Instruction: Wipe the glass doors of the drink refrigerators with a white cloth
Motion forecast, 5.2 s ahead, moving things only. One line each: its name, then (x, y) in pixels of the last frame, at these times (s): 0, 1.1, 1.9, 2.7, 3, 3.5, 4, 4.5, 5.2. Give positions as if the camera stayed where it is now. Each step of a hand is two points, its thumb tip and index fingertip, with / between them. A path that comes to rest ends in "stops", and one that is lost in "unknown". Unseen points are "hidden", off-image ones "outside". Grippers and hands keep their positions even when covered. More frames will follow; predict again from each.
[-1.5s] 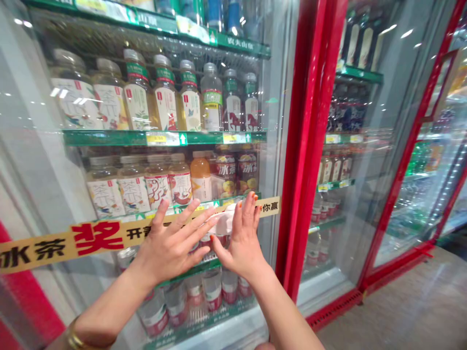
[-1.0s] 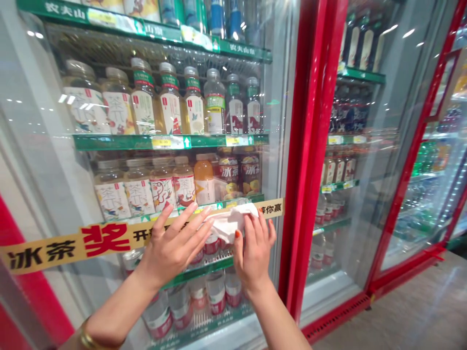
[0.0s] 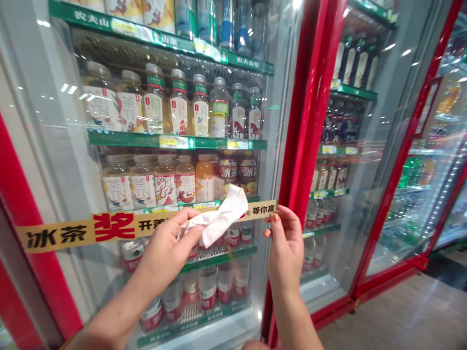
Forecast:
white cloth: (219, 217) (242, 228) (245, 192) (253, 190) (210, 199) (190, 191) (170, 183) (155, 175) (225, 180)
left hand: (207, 223)/(209, 222) (229, 216)/(235, 203) (176, 199)/(181, 184) (165, 197)/(153, 169) (157, 202)/(148, 175) (133, 211)/(105, 182) (130, 217)/(96, 187) (132, 230)/(58, 197) (173, 205)/(159, 176)
right hand: (274, 214)/(276, 208) (242, 211)/(244, 212) (218, 204)/(248, 179) (226, 204)/(248, 172) (186, 240)/(187, 191) (167, 232)/(158, 186) (147, 223)/(131, 179) (126, 208)/(108, 178) (201, 200)/(214, 167)

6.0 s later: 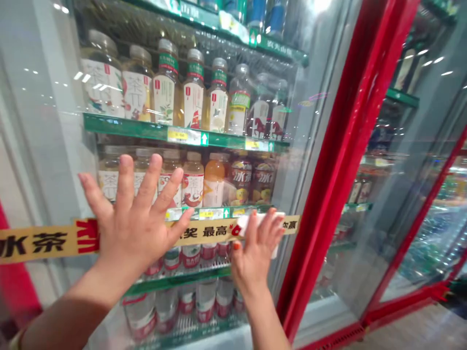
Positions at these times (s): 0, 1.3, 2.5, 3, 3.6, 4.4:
white cloth: (257, 231) (250, 261) (211, 228) (209, 235) (249, 222) (187, 246)
left hand: (190, 213)/(181, 174) (194, 240)/(198, 213) (157, 247)/(135, 220) (144, 250)/(129, 222) (142, 255)/(124, 222) (116, 262)/(111, 226)
right hand: (227, 242)/(250, 215) (226, 264)/(242, 242) (186, 250)/(193, 216) (184, 253)/(183, 222) (219, 230)/(234, 203) (159, 262)/(154, 232)

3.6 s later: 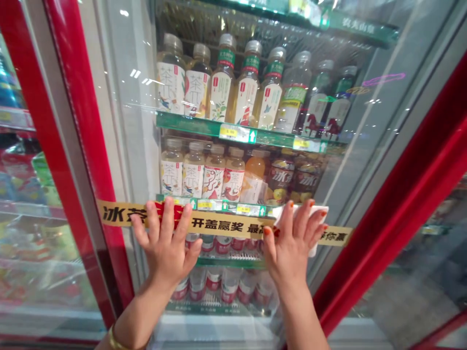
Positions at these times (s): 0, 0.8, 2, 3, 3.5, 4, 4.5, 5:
white cloth: (299, 225) (234, 235) (217, 208) (300, 259) (321, 244) (321, 238) (294, 230) (273, 238)
left hand: (198, 236)/(190, 207) (180, 237)/(180, 209) (179, 247)/(169, 211) unknown
right hand: (262, 225)/(285, 204) (208, 243)/(210, 218) (187, 235)/(189, 202) (269, 255)/(296, 240) (290, 253)/(320, 239) (285, 248)/(311, 227) (261, 240)/(282, 217) (244, 251)/(263, 228)

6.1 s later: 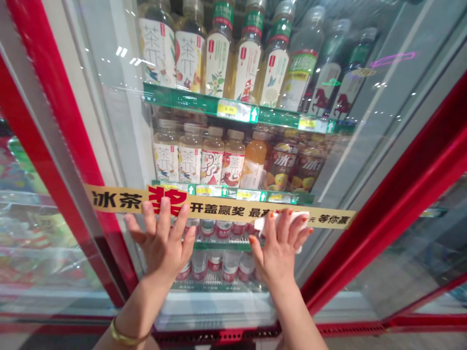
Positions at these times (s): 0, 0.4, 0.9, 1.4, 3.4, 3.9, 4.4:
white cloth: (282, 228) (288, 221) (285, 201) (271, 194) (277, 213) (272, 217) (282, 221)
right hand: (249, 234)/(268, 214) (252, 229)/(275, 208) (243, 212)/(263, 187) (229, 210)/(244, 181) (249, 235)/(273, 204) (245, 230)/(265, 201) (251, 232)/(269, 205)

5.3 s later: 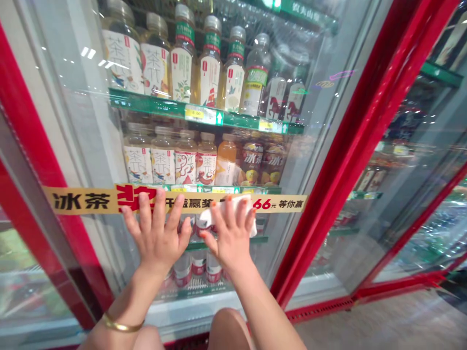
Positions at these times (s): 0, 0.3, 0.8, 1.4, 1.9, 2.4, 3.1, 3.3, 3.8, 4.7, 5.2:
white cloth: (228, 216) (281, 208) (252, 201) (214, 191) (183, 187) (186, 186) (163, 121) (138, 160) (99, 150) (130, 148) (205, 165)
left hand: (187, 220)/(180, 199) (187, 220)/(181, 200) (187, 220)/(181, 201) (167, 223)/(160, 202) (156, 229)/(132, 205) (147, 229)/(121, 207) (139, 232)/(105, 212) (111, 223)/(41, 191) (146, 167)/(105, 121) (176, 186)/(153, 136) (214, 203)/(220, 162)
right hand: (210, 231)/(220, 207) (259, 217)/(275, 198) (261, 216)/(279, 197) (185, 218)/(187, 185) (157, 219)/(150, 182) (157, 216)/(138, 181) (118, 183)/(92, 139) (110, 210)/(59, 167) (230, 164)/(223, 125) (246, 202)/(262, 176) (246, 202)/(264, 177)

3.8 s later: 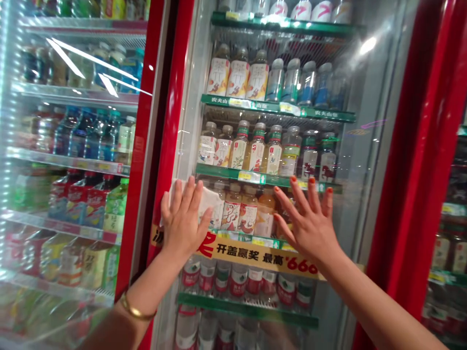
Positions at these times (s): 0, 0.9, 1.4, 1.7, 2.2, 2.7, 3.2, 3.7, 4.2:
white cloth: (196, 202) (210, 201) (256, 217) (236, 186) (267, 206) (251, 252) (224, 285) (204, 270) (211, 231)
left hand: (215, 214)/(205, 187) (231, 232)/(226, 195) (260, 254)/(269, 217) (261, 227)/(264, 191) (278, 249)/(289, 216) (258, 284)/(268, 251) (234, 290)/(232, 264) (229, 274)/(215, 249) (238, 253)/(228, 223)
right hand: (276, 218)/(276, 192) (291, 259)/(309, 234) (291, 259)/(311, 236) (293, 258)/(313, 236) (295, 260)/(329, 240) (297, 261)/(329, 240) (301, 267)/(322, 245) (298, 270)/(321, 248) (297, 268)/(322, 247)

